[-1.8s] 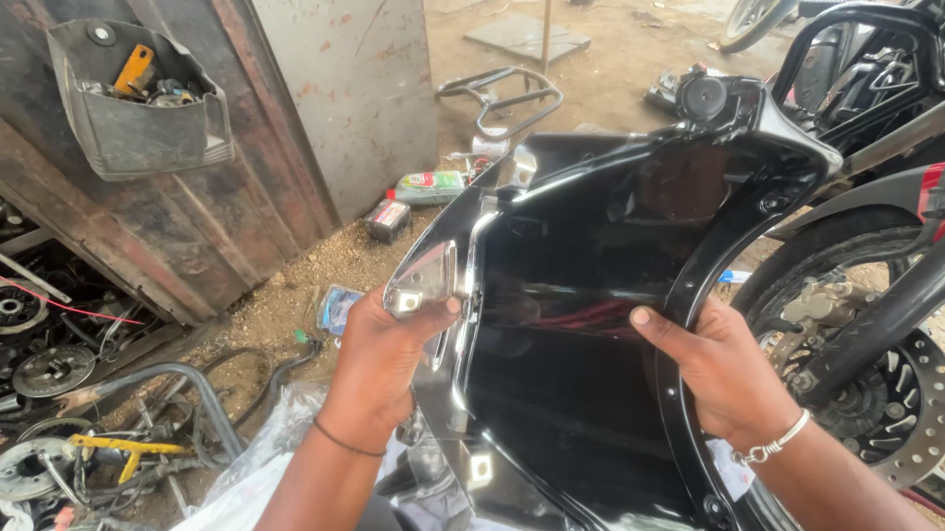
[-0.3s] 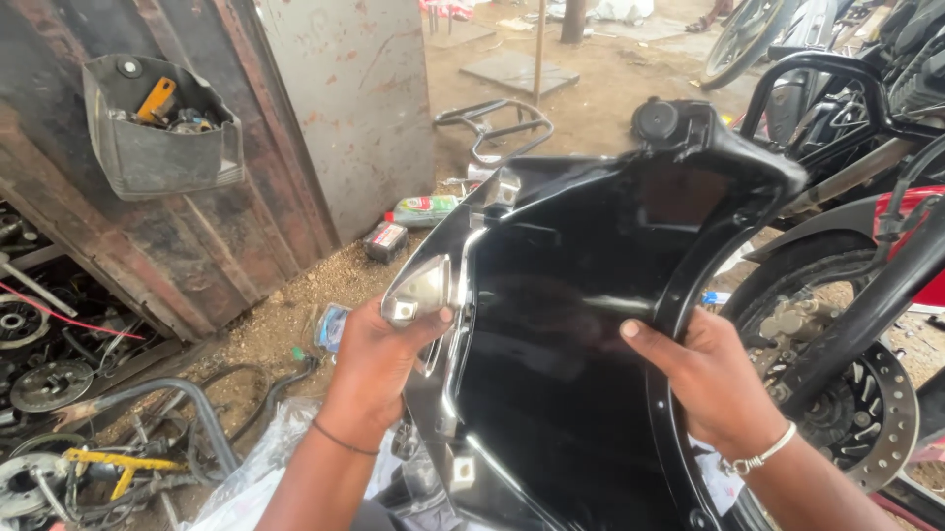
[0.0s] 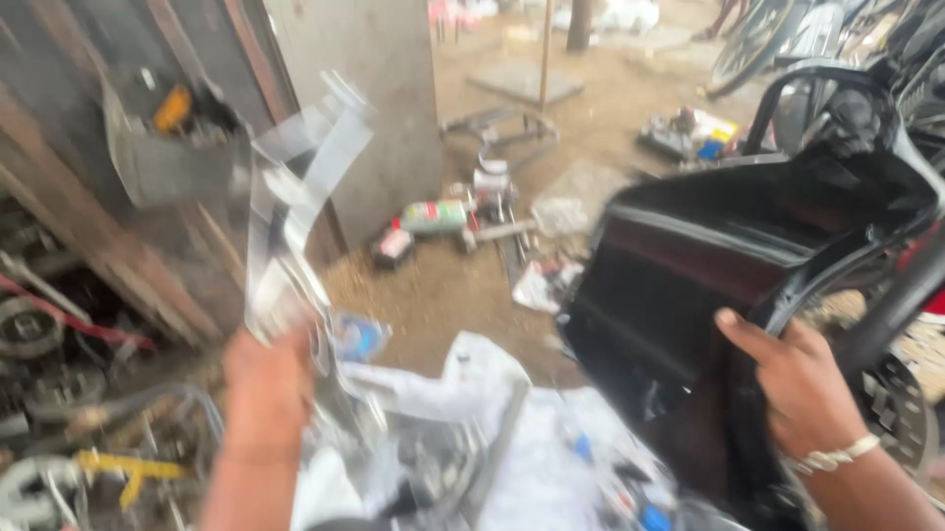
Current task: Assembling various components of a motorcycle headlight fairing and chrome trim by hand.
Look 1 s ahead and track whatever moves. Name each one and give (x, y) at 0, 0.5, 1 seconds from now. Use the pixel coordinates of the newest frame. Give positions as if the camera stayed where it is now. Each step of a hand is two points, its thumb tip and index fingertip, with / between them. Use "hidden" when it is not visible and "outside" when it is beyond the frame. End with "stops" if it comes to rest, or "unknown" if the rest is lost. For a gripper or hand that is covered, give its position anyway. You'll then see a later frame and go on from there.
chrome V-shaped trim: (292, 302) (352, 305) (302, 337)
glossy black visor: (701, 310) (641, 361) (526, 387)
left hand: (334, 317)/(343, 304) (376, 320)/(360, 285) (324, 333)/(322, 324)
right hand: (722, 314)/(711, 293) (674, 336)/(684, 322) (580, 398)/(559, 372)

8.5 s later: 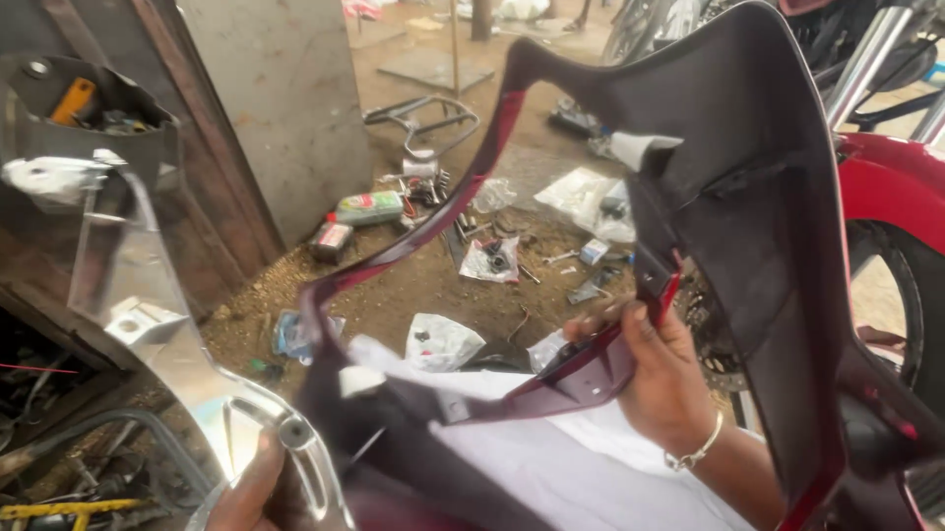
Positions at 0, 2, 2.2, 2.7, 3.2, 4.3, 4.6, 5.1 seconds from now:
chrome V-shaped trim: (254, 428) (295, 390) (288, 393) (288, 425) (295, 427) (297, 464) stops
red headlight fairing: (635, 324) (652, 423) (645, 422) (518, 441) (509, 457) (496, 478) (493, 484) (508, 457)
left hand: (277, 467)/(281, 443) (312, 379)/(306, 388) (303, 388)/(300, 400) (304, 411)/(320, 409) (308, 410)/(325, 403) (278, 456)/(313, 460) (278, 456)/(317, 468) (272, 458)/(313, 445)
right hand: (637, 310)/(612, 317) outside outside (381, 441)/(387, 392) (383, 437)/(395, 422) (385, 504)/(350, 487) outside/(345, 496) (373, 517)/(376, 495)

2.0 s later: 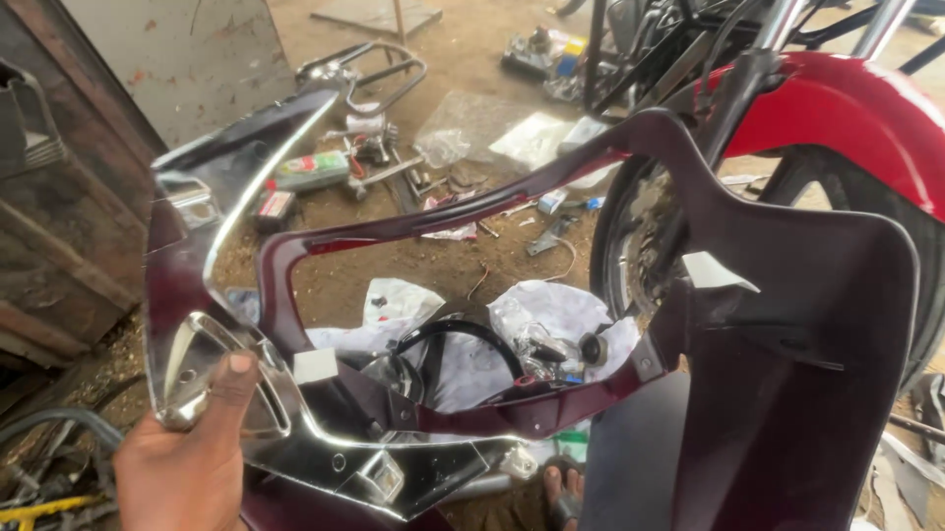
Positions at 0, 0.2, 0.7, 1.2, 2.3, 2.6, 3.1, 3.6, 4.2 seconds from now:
chrome V-shaped trim: (222, 376) (212, 382) (208, 422) (215, 425) (226, 463) (227, 468) (229, 460) (235, 460) (243, 471)
red headlight fairing: (620, 369) (614, 371) (479, 413) (468, 434) (454, 460) (451, 466) (468, 433) (450, 460) (454, 472)
left hand: (240, 363)/(238, 372) (229, 375)/(230, 387) (223, 405)/(248, 399) (227, 405)/(252, 392) (200, 457)/(247, 455) (199, 458)/(252, 465) (196, 459)/(249, 436) (203, 459)/(260, 444) (211, 462)/(264, 459)
right hand: outside/(799, 525) outside/(713, 485) (324, 427)/(330, 370) (326, 423)/(338, 405) (329, 500)/(289, 483) outside/(284, 493) (321, 511)/(322, 487) (302, 464)/(283, 447) (332, 479)/(306, 462)

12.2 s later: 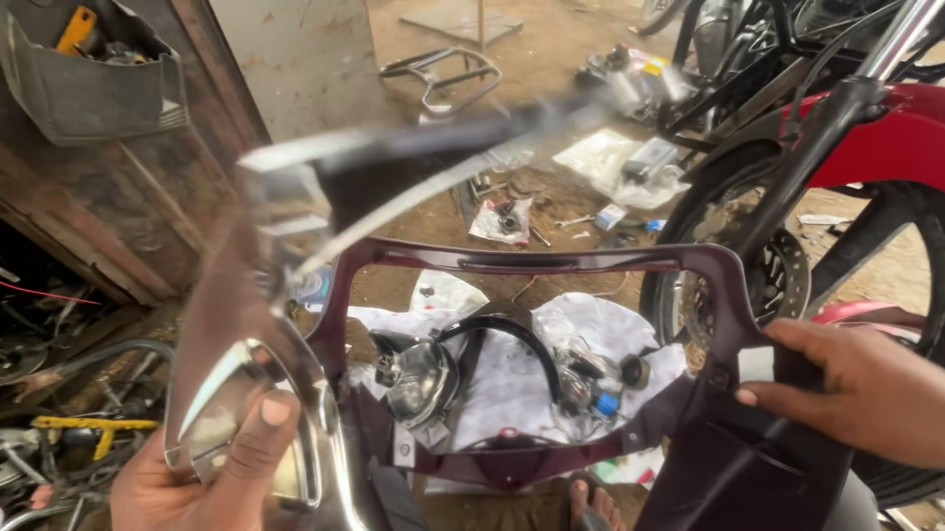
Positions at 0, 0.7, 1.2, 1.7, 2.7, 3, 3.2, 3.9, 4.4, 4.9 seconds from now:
chrome V-shaped trim: (254, 413) (262, 401) (861, 163) outside (433, 349) (429, 365) (447, 364) (536, 276) (582, 397) (589, 387)
red headlight fairing: (539, 428) (541, 408) (511, 441) (498, 368) (289, 421) (285, 419) (285, 412) (448, 298) (515, 337) (531, 345)
left hand: (276, 405)/(260, 384) (263, 388)/(257, 387) (285, 371)/(218, 297) (249, 149)/(250, 119) outside outside outside/(5, 487) (349, 410)/(377, 340) (456, 496)/(447, 460) outside/(461, 466)
right hand: (743, 397)/(763, 373) outside/(346, 483) (827, 171)/(748, 160) outside (487, 376)/(495, 371) (481, 417)/(475, 397) (491, 446)/(510, 341) (604, 330)/(560, 230) (658, 413)/(600, 322) (671, 429)/(604, 322)

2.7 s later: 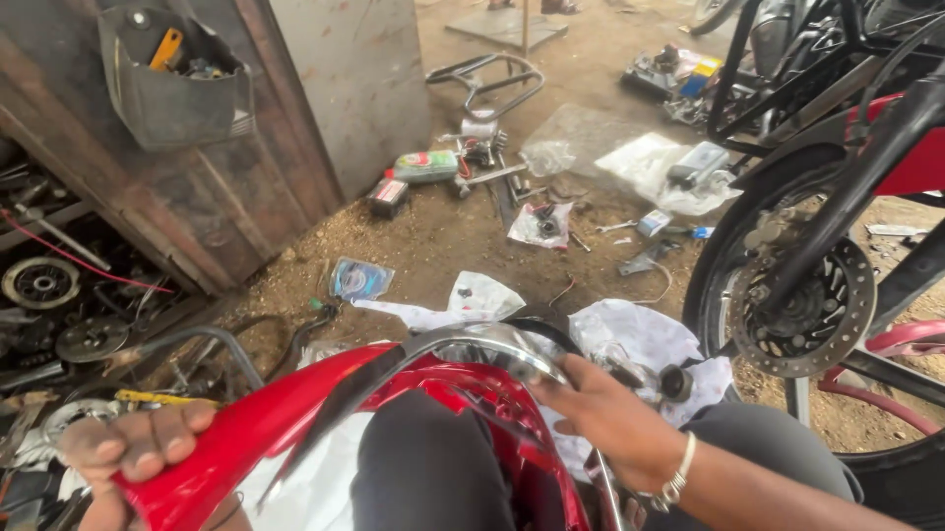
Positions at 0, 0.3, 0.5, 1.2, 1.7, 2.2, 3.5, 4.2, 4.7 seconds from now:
chrome V-shaped trim: (480, 348) (476, 363) (494, 363) (580, 280) (627, 399) (634, 389) (599, 401) (589, 415) hidden
red headlight fairing: (354, 406) (351, 404) (352, 397) (495, 300) (559, 340) (575, 348) (599, 386) (590, 404) (567, 387)
left hand: (84, 529)/(123, 468) (93, 509)/(109, 494) (105, 488)/(132, 447) (407, 398)/(429, 338) (501, 489)/(493, 453) (523, 526)/(506, 460) (546, 457)/(548, 421) (573, 470)/(582, 382) (561, 395)/(557, 356)
right hand: (532, 376)/(539, 372) (526, 414)/(520, 396) (536, 443)/(554, 343) (649, 333)/(605, 235) (705, 418)/(645, 326) (719, 433)/(649, 326) (673, 447)/(593, 371) (651, 448)/(603, 394) (640, 407)/(611, 397)

